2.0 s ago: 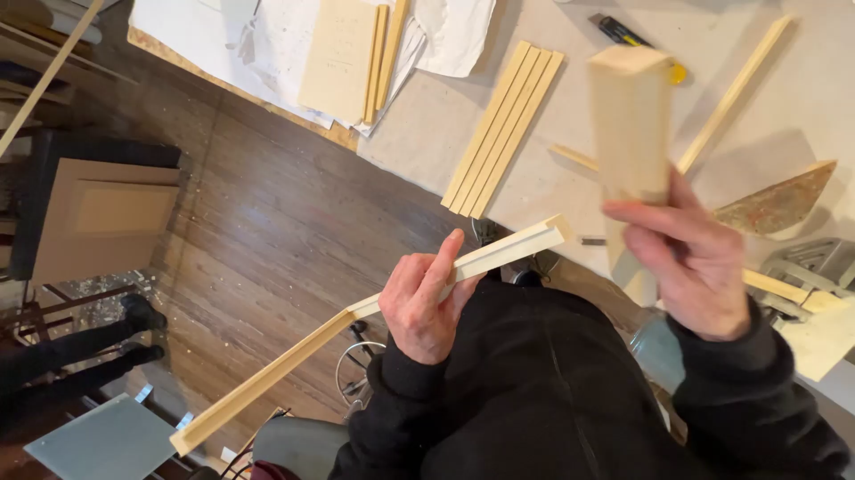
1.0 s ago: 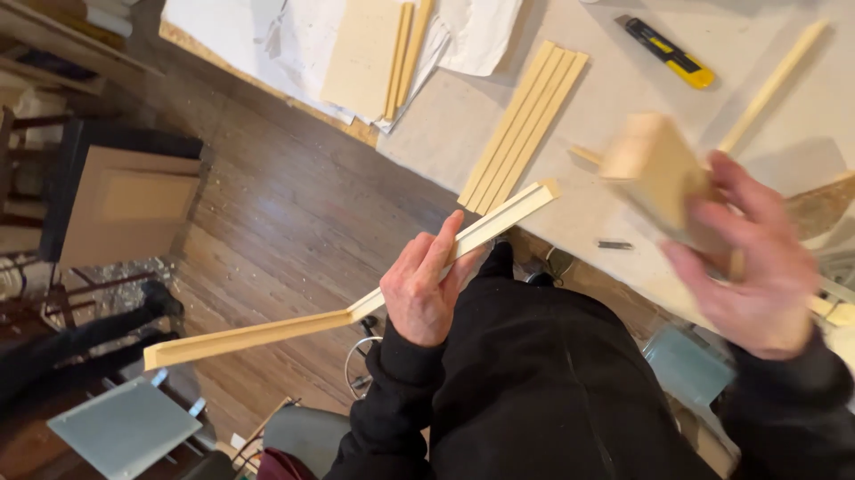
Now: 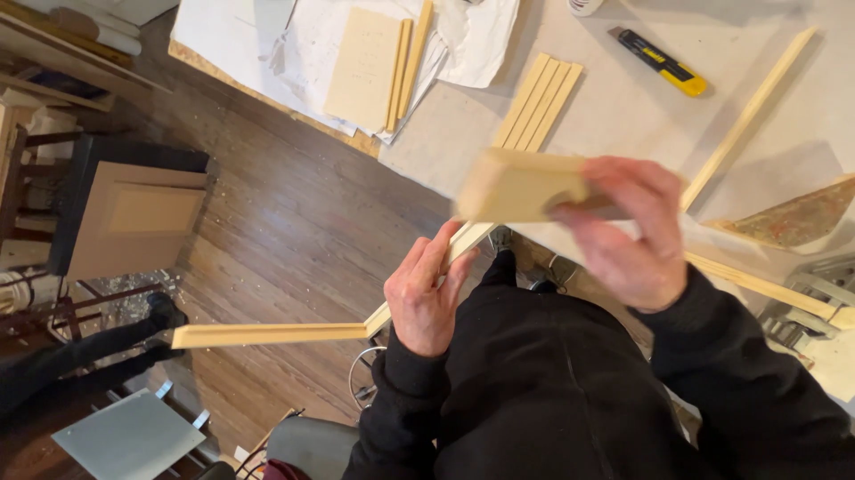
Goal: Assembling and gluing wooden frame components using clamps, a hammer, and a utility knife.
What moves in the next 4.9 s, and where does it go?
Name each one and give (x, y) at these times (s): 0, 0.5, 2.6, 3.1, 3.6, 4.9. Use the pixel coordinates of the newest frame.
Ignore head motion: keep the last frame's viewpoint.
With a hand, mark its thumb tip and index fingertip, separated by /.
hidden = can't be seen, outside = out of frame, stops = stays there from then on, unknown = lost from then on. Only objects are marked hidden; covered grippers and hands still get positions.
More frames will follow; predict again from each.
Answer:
wooden sanding block: (548, 188) (532, 228) hidden (757, 68) (696, 17) (705, 17)
L-shaped wooden frame half: (369, 328) (377, 325) (400, 290) (393, 277) (383, 256) (411, 266)
left hand: (473, 252)/(454, 217) (477, 256)/(464, 224) (533, 250)/(527, 216) (491, 237)/(484, 206) (471, 230)/(469, 198) (481, 229)/(481, 197)
right hand: (560, 202)/(572, 212) (533, 244)/(523, 255) (771, 159)/(785, 134) (759, 107)/(768, 69) (705, 39)/(688, 19) (685, 86)/(651, 78)

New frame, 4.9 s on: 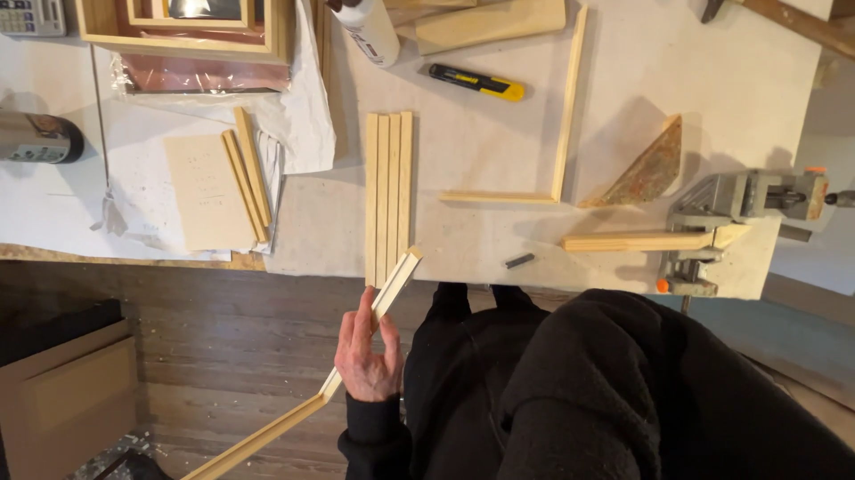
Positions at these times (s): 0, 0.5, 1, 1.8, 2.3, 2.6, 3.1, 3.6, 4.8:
white glue bottle: (367, 27) (367, 27) (370, 38) (489, 105) (597, 156) (607, 180) (617, 182) (616, 195) (414, 310)
L-shaped wooden frame half: (326, 395) (319, 411) (266, 447) (270, 445) (303, 457) (315, 462) (320, 463) (322, 466) (427, 313)
left hand: (380, 318)/(366, 289) (370, 327)/(354, 298) (310, 357)/(294, 338) (350, 350)/(328, 333) (412, 362)/(394, 346) (426, 366)/(410, 349) (433, 369)/(419, 353) (437, 371)/(423, 354) (523, 260)/(504, 234)
right hand: (466, 170)/(440, 164) (483, 149)/(425, 179) (414, 46)/(332, 56) (540, 101)/(498, 43) (704, 151)/(623, 90) (715, 175)/(644, 108) (716, 175)/(658, 116) (714, 189)/(656, 127) (474, 311)/(433, 238)

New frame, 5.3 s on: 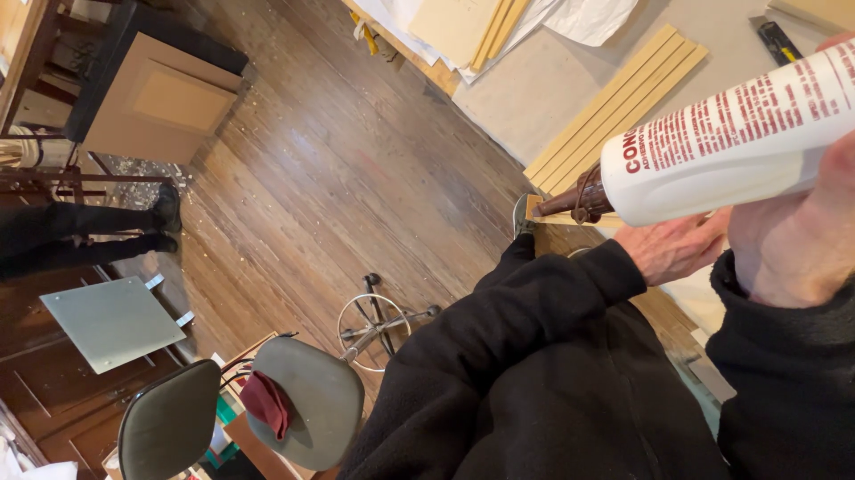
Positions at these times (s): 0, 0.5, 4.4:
white glue bottle: (721, 147) (727, 146) outside
L-shaped wooden frame half: (568, 219) (572, 219) (461, 131)
left hand: (719, 241)/(732, 199) (723, 242)/(738, 201) (718, 220)/(794, 197)
right hand: (844, 168)/(799, 94) (851, 173)/(796, 113) outside

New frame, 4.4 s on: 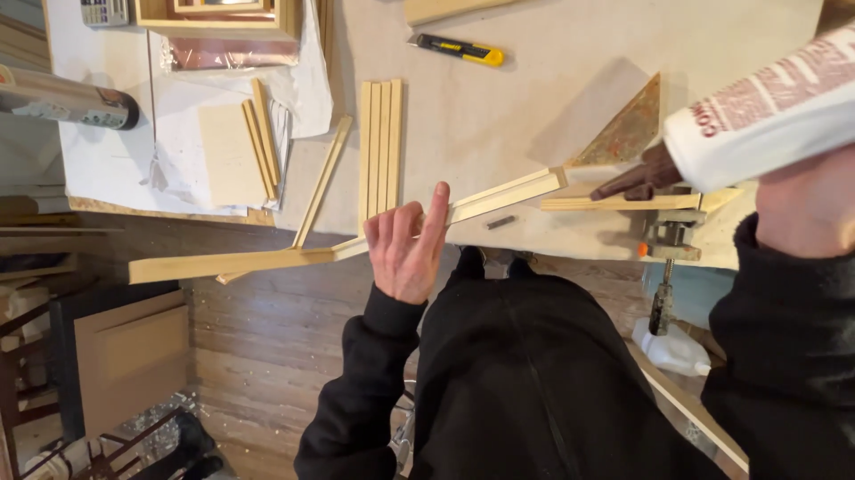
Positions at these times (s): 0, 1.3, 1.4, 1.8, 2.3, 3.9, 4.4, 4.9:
white glue bottle: (764, 120) (718, 106) (721, 80) (526, 146) (423, 162) hidden outside (355, 25)
L-shaped wooden frame half: (335, 252) (315, 269) (314, 272) (400, 241) (435, 234) (336, 299) (267, 369) (246, 371)
left hand: (441, 216)/(442, 184) (425, 235)/(438, 209) (427, 234)/(436, 208) (502, 227)/(512, 190) (510, 224)/(513, 198) (428, 257)/(421, 217) (360, 305)/(341, 270) (327, 311)/(307, 279)
right hand: outside/(827, 54) (823, 136)/(777, 77) (822, 136)/(772, 81) (590, 121)/(539, 97) (465, 149)/(458, 94) unknown

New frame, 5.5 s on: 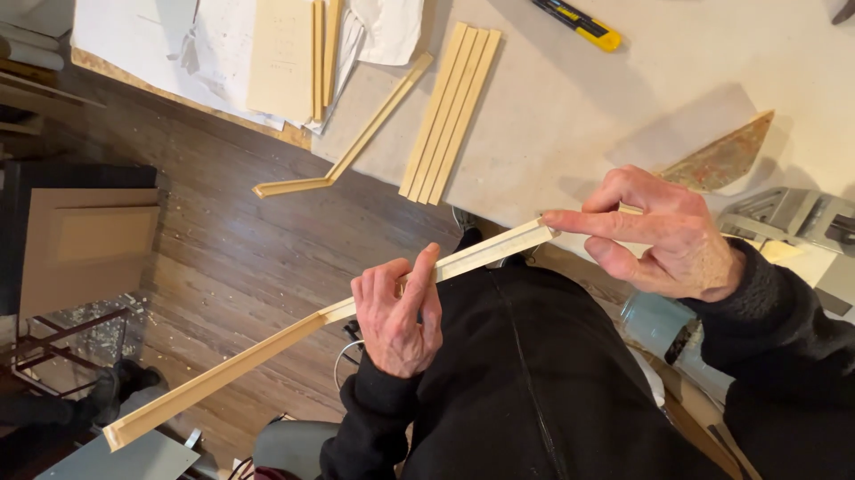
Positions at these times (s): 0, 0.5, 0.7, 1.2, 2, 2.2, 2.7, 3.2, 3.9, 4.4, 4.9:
L-shaped wooden frame half: (323, 316) (346, 339) (348, 345) (349, 344) (354, 337) (359, 337) (403, 304) (482, 269) (463, 271) (418, 297) (411, 299)
left hand: (426, 284)/(431, 245) (451, 303)/(457, 266) (455, 305)/(460, 269) (457, 306)/(463, 270) (465, 304)/(473, 268) (467, 302)/(478, 267) (516, 283)/(545, 192) (339, 150)/(398, 149) (570, 250)/(630, 200) (503, 280)/(558, 242) (498, 288)/(557, 246)
right hand: (589, 241)/(555, 221) (624, 259)/(598, 245) (635, 252)/(603, 243) (638, 261)/(614, 249) (671, 282)/(642, 263) (690, 295)/(654, 268) (667, 162)/(669, 120) (627, 196)/(634, 115) (588, 229)/(642, 135) (647, 250)/(628, 232) (668, 271)/(641, 245)

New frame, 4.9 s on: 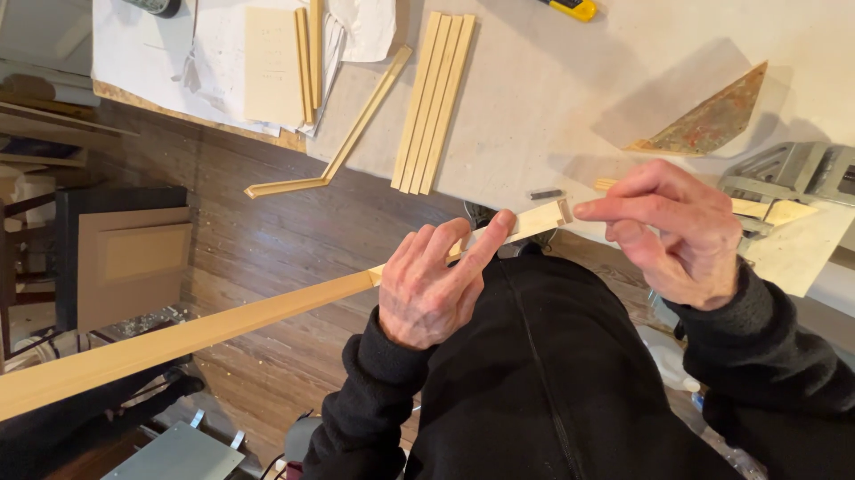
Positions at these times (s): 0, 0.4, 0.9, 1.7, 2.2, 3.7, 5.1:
L-shaped wooden frame half: (326, 181) (326, 181) (326, 181) (326, 181) (326, 181) (326, 181) (282, 178)
L-shaped wooden frame half: (374, 277) (371, 278) (373, 283) (372, 282) (374, 282) (527, 157) (713, 13)
left hand: (465, 264)/(507, 215) (464, 265)/(506, 216) (468, 270)/(507, 221) (467, 266)/(509, 217) (467, 267)/(510, 218) (574, 262)/(617, 241) (380, 154)/(384, 126)
right hand: (619, 230)/(595, 208) (601, 230)/(580, 203) (614, 232)/(585, 206) (622, 251)/(590, 229) (625, 248)/(591, 220) (557, 190)/(551, 129) unknown

